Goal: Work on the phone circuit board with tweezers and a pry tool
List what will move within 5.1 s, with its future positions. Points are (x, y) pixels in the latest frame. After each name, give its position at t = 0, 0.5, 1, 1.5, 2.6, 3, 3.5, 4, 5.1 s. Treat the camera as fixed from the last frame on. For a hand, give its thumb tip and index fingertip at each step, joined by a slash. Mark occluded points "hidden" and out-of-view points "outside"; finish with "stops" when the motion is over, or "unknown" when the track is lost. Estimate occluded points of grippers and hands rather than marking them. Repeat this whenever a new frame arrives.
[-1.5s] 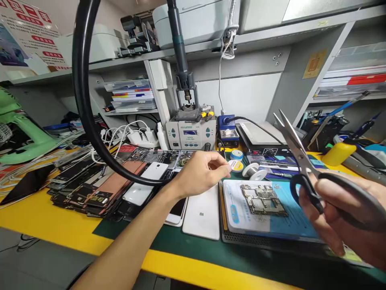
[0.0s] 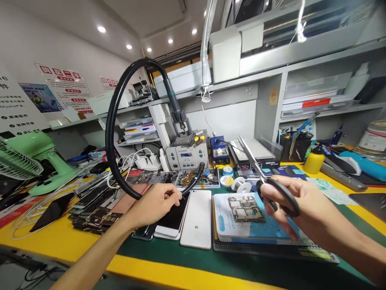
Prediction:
black-handled scissors: (264, 180) (273, 175) (274, 175) (268, 173) (270, 174) (270, 171) hidden hidden (272, 172)
white Xiaomi phone: (197, 218) (197, 218) (197, 218) (197, 218) (192, 252) (182, 213) (162, 206) (185, 212) (199, 218)
left hand: (184, 197)/(180, 197) (210, 176)/(206, 171) (202, 191)/(199, 184) (200, 276)/(200, 230) (172, 288)/(187, 272) (168, 232)/(173, 226) (160, 214)/(143, 237) (178, 234)/(167, 253) (186, 245)/(188, 241)
right hand: (254, 191)/(271, 208) (262, 180)/(279, 196) (265, 184)/(280, 197) (262, 186)/(275, 200) (264, 187)/(281, 200) (265, 181)/(276, 196) unknown

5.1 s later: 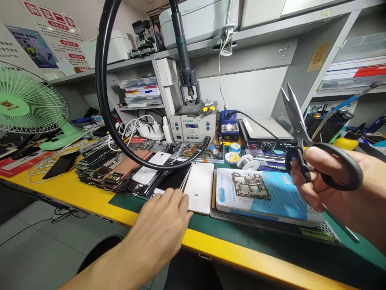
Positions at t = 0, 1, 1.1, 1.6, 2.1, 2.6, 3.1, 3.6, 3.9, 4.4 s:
black-handled scissors: (305, 145) (305, 146) (305, 146) (309, 147) (307, 149) (308, 149) (305, 149) (308, 148) (310, 147) (327, 137)
left hand: (184, 208)/(186, 205) (172, 201)/(177, 198) (172, 199)/(176, 197) (173, 202)/(178, 199) (169, 214)/(181, 200) (166, 236)/(175, 218) (167, 229)/(180, 216) (170, 225)/(176, 227) (172, 223)/(179, 223) (210, 156)/(207, 148)
right hand: (294, 149)/(303, 173) (296, 154)/(303, 180) (300, 155)/(310, 182) (300, 158)/(306, 181) (300, 159)/(301, 183) (303, 158)/(302, 184) (300, 157)/(301, 185) (300, 158)/(303, 185) (297, 160)/(304, 183) (312, 144)/(317, 164)

